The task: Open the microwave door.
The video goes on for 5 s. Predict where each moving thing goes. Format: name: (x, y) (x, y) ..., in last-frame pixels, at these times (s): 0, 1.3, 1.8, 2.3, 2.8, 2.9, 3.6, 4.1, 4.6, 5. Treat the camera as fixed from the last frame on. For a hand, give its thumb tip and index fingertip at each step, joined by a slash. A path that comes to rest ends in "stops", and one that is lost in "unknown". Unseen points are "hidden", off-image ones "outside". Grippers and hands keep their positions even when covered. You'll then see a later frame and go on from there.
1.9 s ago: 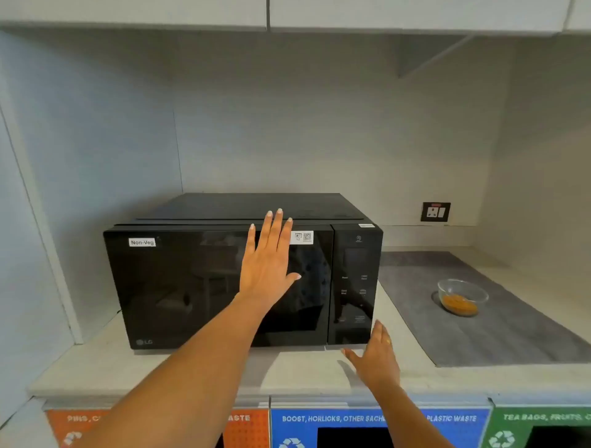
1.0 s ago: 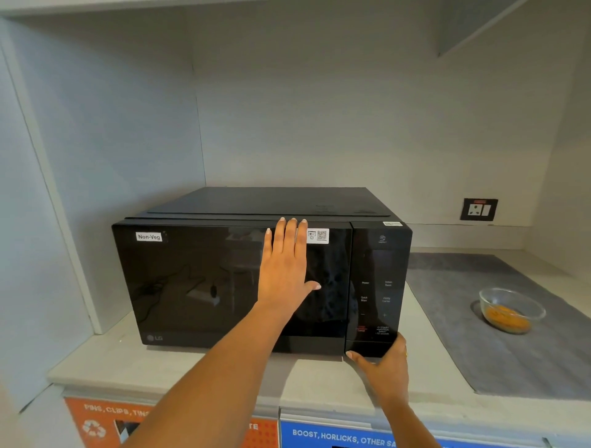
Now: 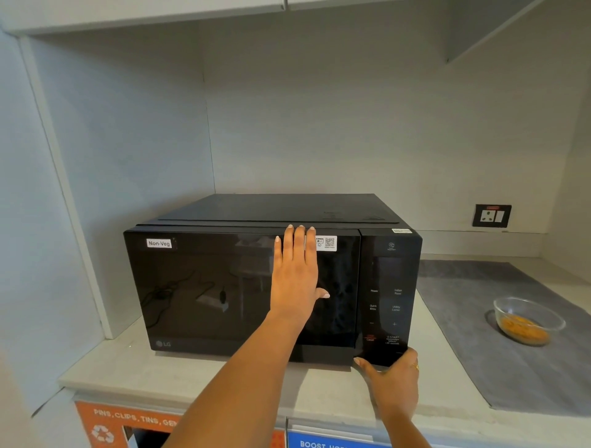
black microwave door: (248, 296) (233, 315) (182, 355) (77, 429) outside outside outside outside outside outside
left hand: (331, 284)/(308, 223) (339, 312)/(297, 242) (279, 350)/(250, 270) outside/(102, 331) outside outside outside outside outside outside
right hand: (355, 356)/(395, 349) (357, 366)/(358, 355) (321, 428)/(314, 406) outside outside outside outside outside outside outside

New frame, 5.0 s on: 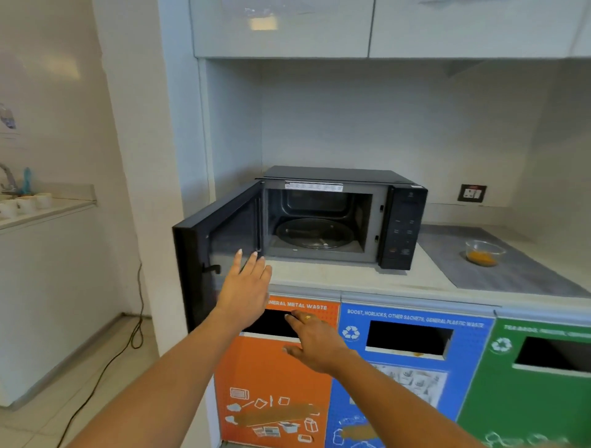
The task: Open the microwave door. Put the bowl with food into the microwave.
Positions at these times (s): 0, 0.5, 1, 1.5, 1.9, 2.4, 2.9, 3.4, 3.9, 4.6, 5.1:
glass bowl with orange food: (483, 253) (483, 253) (483, 253) (483, 253) (483, 253) (489, 253) (490, 254) (495, 261) (491, 268) (425, 272) (365, 269)
left hand: (272, 286)/(271, 258) (344, 302)/(342, 275) (434, 289)/(428, 269) (487, 279)/(474, 265) (495, 266)/(467, 253) (498, 264)/(476, 248) (500, 264)/(477, 251) (507, 273)/(479, 257) (504, 282)/(474, 263) (437, 289)/(408, 267) (373, 284)/(348, 263)
right hand: (284, 344)/(287, 309) (386, 328)/(393, 301) (464, 299)/(470, 283) (489, 278)/(500, 267) (490, 267)/(510, 261) (486, 265)/(499, 251) (483, 264)/(500, 251) (487, 274)/(503, 261) (484, 287)/(501, 271) (415, 290)/(439, 271) (356, 289)/(378, 269)

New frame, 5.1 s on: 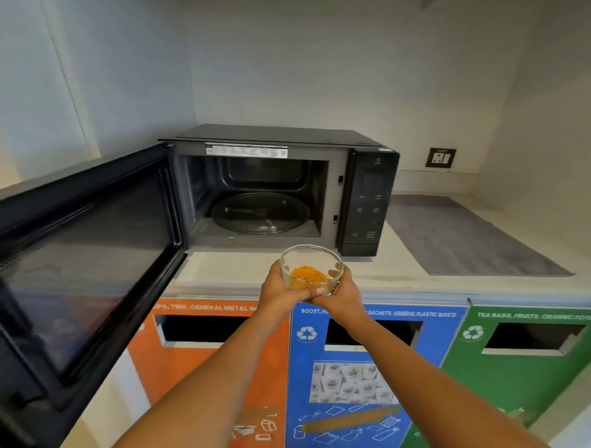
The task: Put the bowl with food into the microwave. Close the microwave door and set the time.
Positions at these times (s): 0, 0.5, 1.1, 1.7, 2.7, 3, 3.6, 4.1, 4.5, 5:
black microwave door: (88, 272) (88, 272) (88, 272) (88, 272) (88, 272) (88, 272) (88, 272) (88, 272) (127, 262) (158, 266)
glass bowl with orange food: (311, 270) (274, 239) (264, 206) (263, 198) stops
left hand: (322, 289)/(291, 258) (283, 255)/(261, 231) (271, 217)/(258, 200) (269, 207)/(259, 195) (265, 208)/(253, 198) (256, 213)/(234, 198) (239, 232)/(219, 200) (136, 230)/(94, 170) (71, 239)/(7, 222) (150, 221)/(86, 239)
right hand: (300, 297)/(330, 263) (263, 260)/(290, 234) (255, 220)/(278, 201) (255, 212)/(272, 197) (254, 212)/(270, 198) (257, 215)/(270, 208) (242, 255)/(261, 234) (150, 353)/(169, 307) (40, 420)/(82, 340) (50, 428)/(113, 326)

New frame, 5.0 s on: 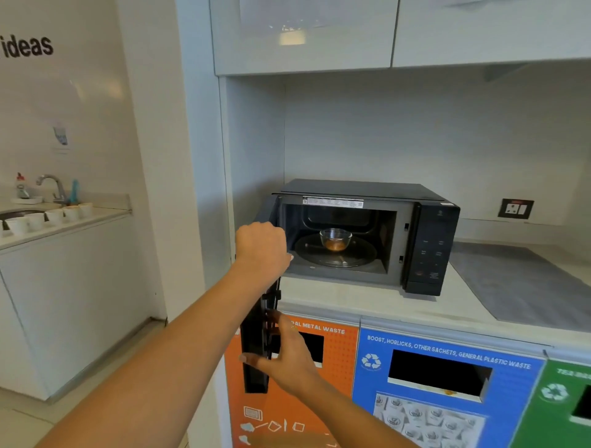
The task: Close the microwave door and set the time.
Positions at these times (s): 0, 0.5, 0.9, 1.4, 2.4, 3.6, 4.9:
black microwave door: (263, 282) (305, 275) (315, 264) (323, 259) (324, 254) stops
left hand: (291, 246)/(265, 252) (387, 243)/(339, 235) (422, 246)/(386, 212) (433, 240)/(415, 203) (430, 229)/(420, 193) (415, 229)/(416, 195) (414, 228)/(413, 195)
right hand: (239, 351)/(262, 306) (330, 328)/(339, 306) (375, 312)/(383, 298) (399, 290)/(407, 280) (402, 267)/(449, 254) (404, 262)/(448, 256) (406, 240)/(454, 224)

